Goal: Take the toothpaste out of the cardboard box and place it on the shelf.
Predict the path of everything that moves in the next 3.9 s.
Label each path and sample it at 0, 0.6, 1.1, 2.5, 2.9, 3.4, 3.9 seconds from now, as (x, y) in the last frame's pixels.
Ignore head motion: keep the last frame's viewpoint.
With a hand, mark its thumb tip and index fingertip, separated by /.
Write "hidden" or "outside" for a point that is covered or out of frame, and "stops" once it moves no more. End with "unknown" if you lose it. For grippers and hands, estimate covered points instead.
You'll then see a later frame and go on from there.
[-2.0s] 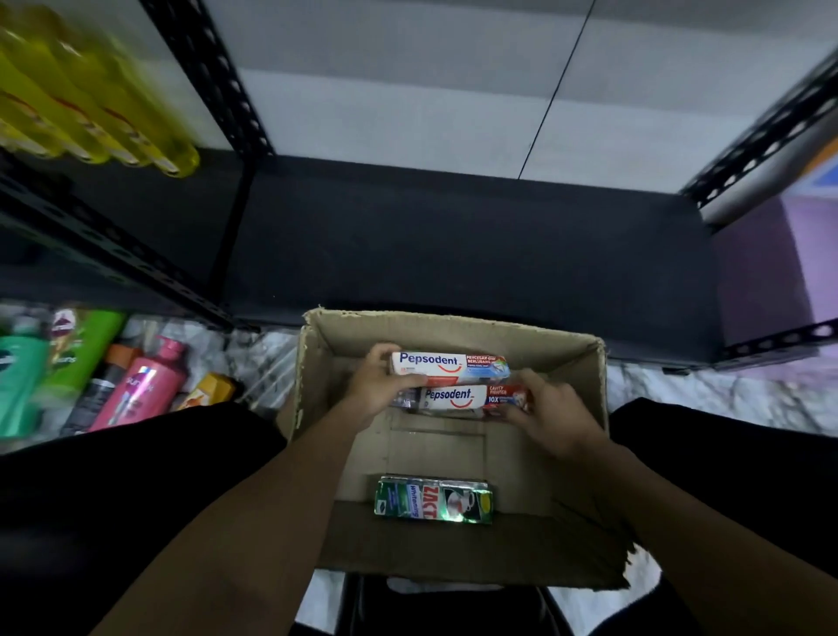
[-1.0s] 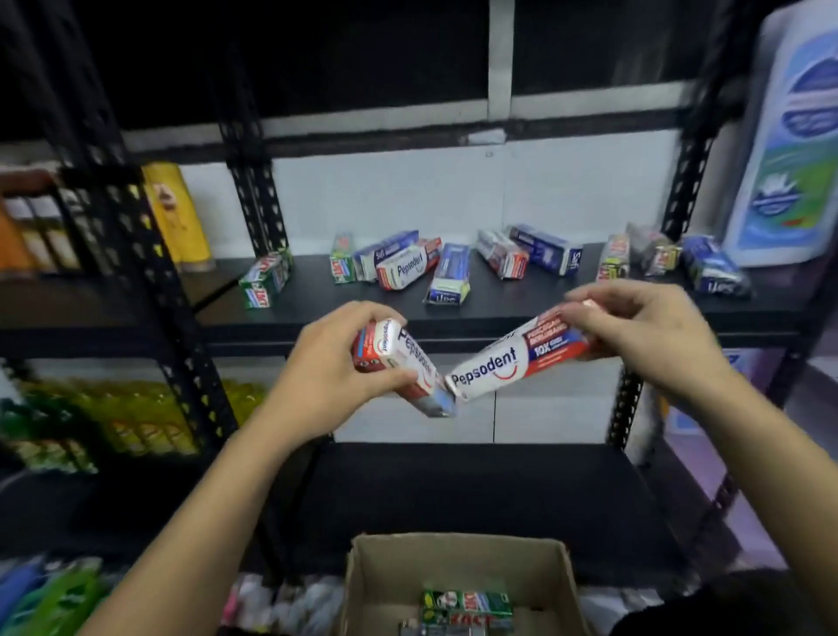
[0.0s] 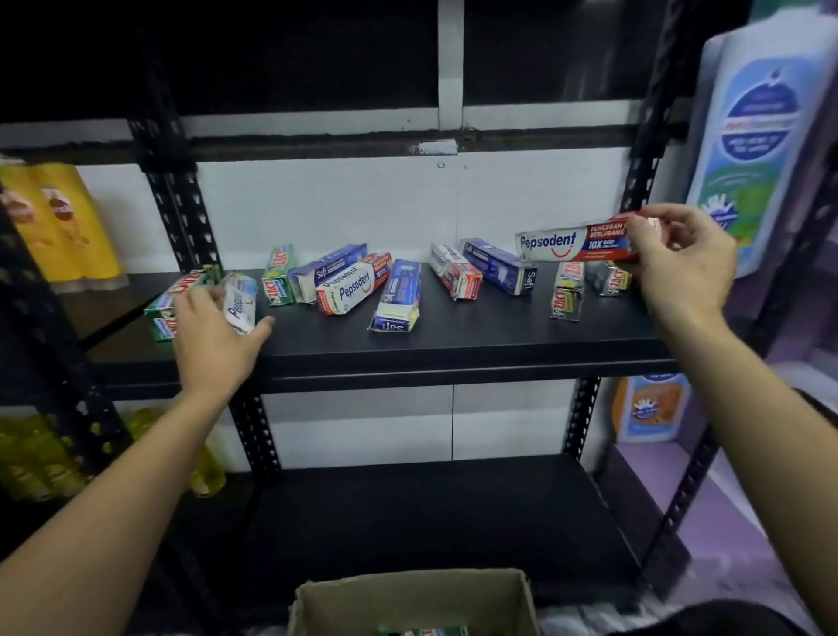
Pepsodent toothpaste box: (240, 302) (255, 292) (257, 294) hidden hidden hidden hidden
Pepsodent toothpaste box: (584, 241) (596, 258) (590, 261) hidden hidden hidden hidden
green Zact toothpaste box: (426, 631) (426, 631) (426, 631) (426, 631) (426, 631) (426, 631) outside
left hand: (271, 318)/(222, 298) (279, 309)/(269, 295) (288, 326)/(269, 294) (379, 629)/(383, 607) outside outside outside
right hand: (637, 214)/(640, 214) (594, 276)/(616, 267) (580, 301)/(592, 283) (439, 629)/(429, 604) outside outside/(453, 635) outside

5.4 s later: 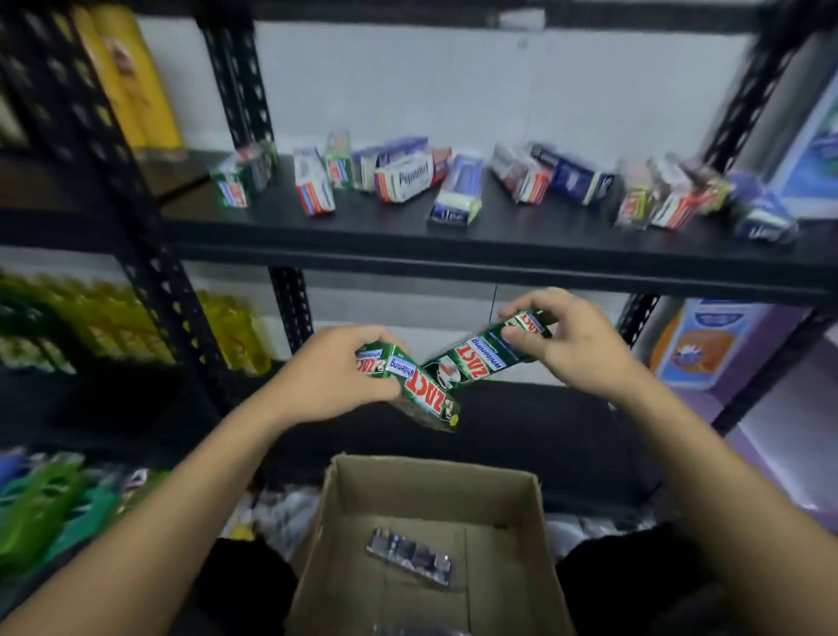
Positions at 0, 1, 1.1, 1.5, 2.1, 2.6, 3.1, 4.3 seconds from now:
green Zact toothpaste box: (409, 384) (372, 199) (380, 202) (419, 216) (430, 208) stops
green Zact toothpaste box: (487, 350) (512, 177) (510, 174) (537, 181) stops
blue Safi toothpaste box: (458, 189) (458, 189) (458, 189) (473, 170) (483, 178) (499, 189) stops
left hand: (396, 393)/(407, 361) (350, 217)/(347, 171) (352, 221)/(357, 179) (386, 236)/(398, 203) (402, 221)/(405, 189) (418, 387)/(417, 367) (401, 573)/(398, 572) outside/(389, 631)
right hand: (504, 330)/(502, 318) (521, 186)/(542, 177) (526, 189)/(546, 176) (490, 196)/(483, 190) (497, 216)/(496, 196) (443, 397)/(439, 374) (453, 540)/(449, 525) (415, 605)/(429, 589)

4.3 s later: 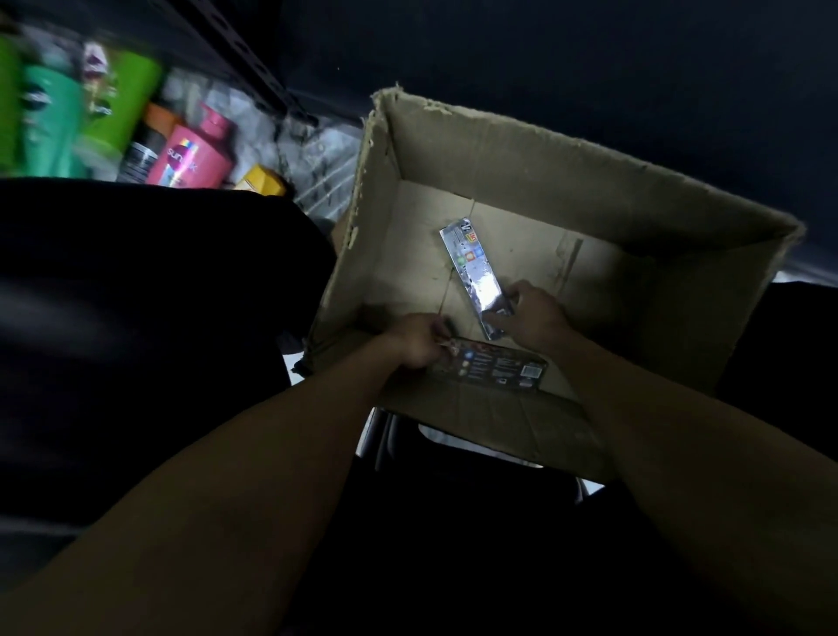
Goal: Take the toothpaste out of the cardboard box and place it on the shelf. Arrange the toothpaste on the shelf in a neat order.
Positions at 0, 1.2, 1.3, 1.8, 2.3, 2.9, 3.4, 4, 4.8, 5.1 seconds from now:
black and silver Zact toothpaste box: (475, 278) (556, 259) (600, 245) hidden hidden hidden hidden hidden hidden hidden
black and silver Zact toothpaste box: (490, 366) (516, 309) (535, 294) hidden hidden hidden hidden hidden hidden hidden
left hand: (448, 357)/(446, 336) (519, 307)/(513, 259) (538, 288)/(545, 233) unknown
right hand: (484, 319)/(505, 301) (574, 258)/(579, 229) (622, 252)/(626, 218) unknown

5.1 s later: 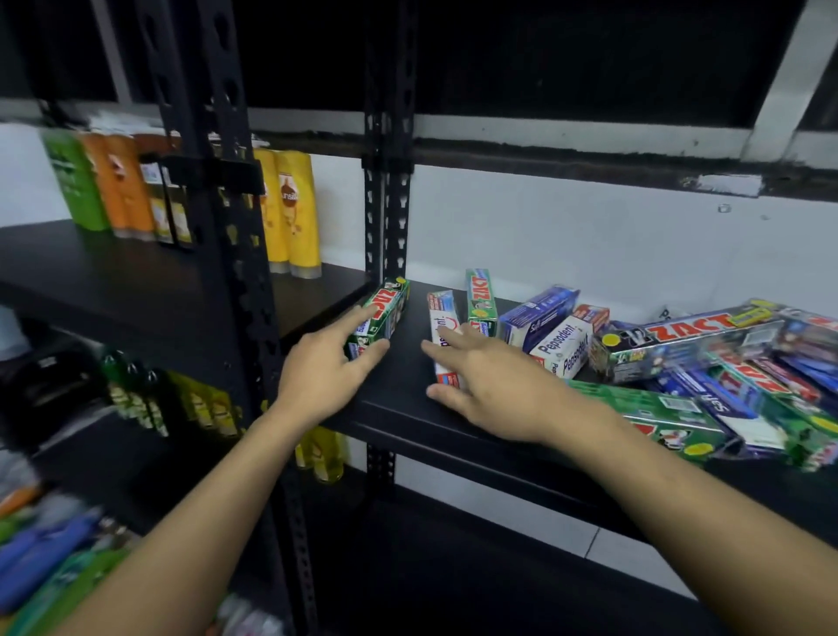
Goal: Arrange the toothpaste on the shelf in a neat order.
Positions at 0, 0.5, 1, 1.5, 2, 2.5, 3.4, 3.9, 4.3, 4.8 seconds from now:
Pepsodent toothpaste box: (446, 336) (464, 372) (465, 375) (453, 366) (458, 372) stops
green Zact toothpaste box: (481, 300) (481, 300) (481, 300) (481, 300) (481, 300) (481, 309) (484, 256) (465, 295) (459, 294) (465, 290)
left hand: (385, 337)/(377, 301) (388, 331)/(376, 303) (384, 327)/(375, 302) (387, 327)/(376, 304) (371, 313)/(361, 286) (369, 315)/(362, 292) (372, 316)/(366, 296) (359, 316)/(362, 304) (359, 315)/(362, 304) (366, 315)/(366, 306)
right hand: (427, 388)/(421, 337) (454, 430)/(449, 361) (455, 428)/(459, 401) (457, 387)/(474, 387) (496, 279)/(495, 291) (450, 279)/(474, 274) (485, 236)/(504, 191) (452, 269)/(445, 263) (475, 302)/(473, 283) (505, 315)/(506, 288)

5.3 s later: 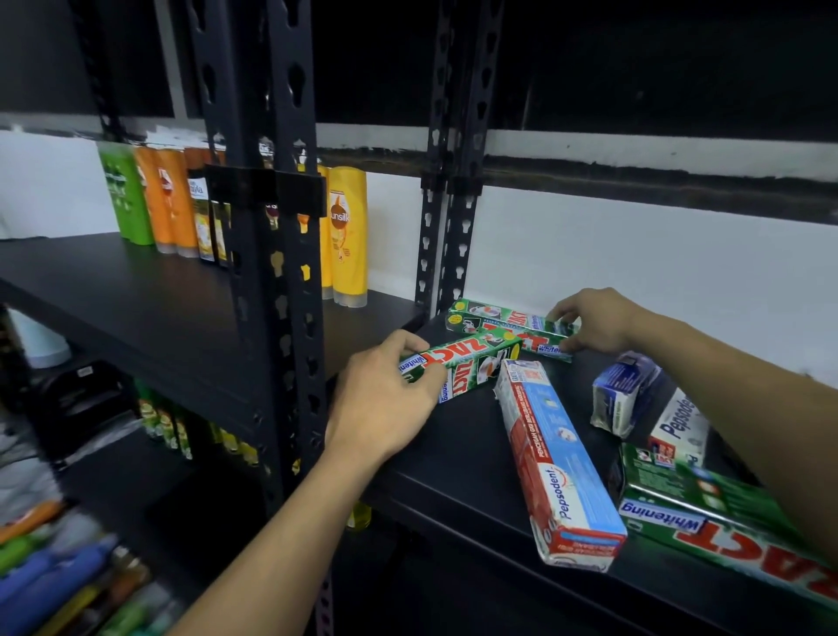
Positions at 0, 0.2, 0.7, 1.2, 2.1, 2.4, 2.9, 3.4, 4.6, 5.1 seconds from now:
Pepsodent toothpaste box: (558, 462) (558, 462) (558, 462) (588, 482) stops
green Zact toothpaste box: (461, 363) (460, 363) (458, 363) (460, 361) (472, 374) (478, 378) (463, 375) (463, 376) (466, 380) (473, 383)
green Zact toothpaste box: (511, 329) (502, 327) (501, 327) (496, 328) (496, 328) (496, 328) (499, 327) (533, 317) (452, 323) (474, 333)
left hand: (438, 362)/(428, 354) (435, 362)/(426, 352) (435, 361)/(427, 352) (435, 348)/(429, 340) (456, 388)/(440, 347) (453, 380)/(442, 350) (441, 372)/(431, 358) (436, 372)/(441, 361) (436, 375)/(443, 367) (446, 378)/(449, 364)
right hand: (559, 350)/(552, 319) (550, 346)/(543, 316) (538, 329)/(537, 325) (553, 394)/(539, 400) (520, 353)/(510, 318) (520, 359)/(510, 335) (545, 338)/(541, 313) (563, 306)/(565, 293) (474, 298)/(463, 285) (497, 338)/(522, 317)

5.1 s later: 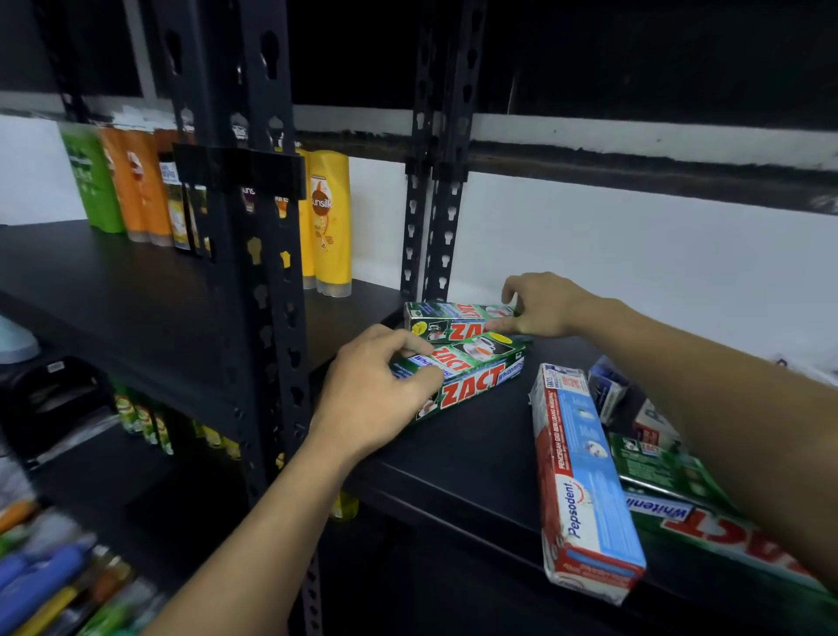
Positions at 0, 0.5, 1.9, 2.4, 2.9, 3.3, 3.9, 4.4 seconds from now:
green Zact toothpaste box: (461, 372) (470, 375) (470, 375) (470, 375) (470, 375) (465, 375) (471, 356) (476, 339)
green Zact toothpaste box: (461, 321) (491, 319) (491, 314) (491, 314) (489, 314) (491, 305) stops
left hand: (433, 368)/(436, 353) (456, 323)/(455, 314) (397, 312)/(413, 300) (398, 315)/(417, 298) (400, 311)/(414, 296) (411, 293)/(410, 288) (406, 279)/(401, 293) (426, 289)/(422, 303)
right hand: (483, 326)/(509, 306) (534, 338)/(554, 332) (551, 332)/(554, 338) (550, 333)/(551, 340) (554, 330)/(558, 327) (520, 359)/(504, 336) (516, 343)/(529, 328) (517, 336)/(525, 309)

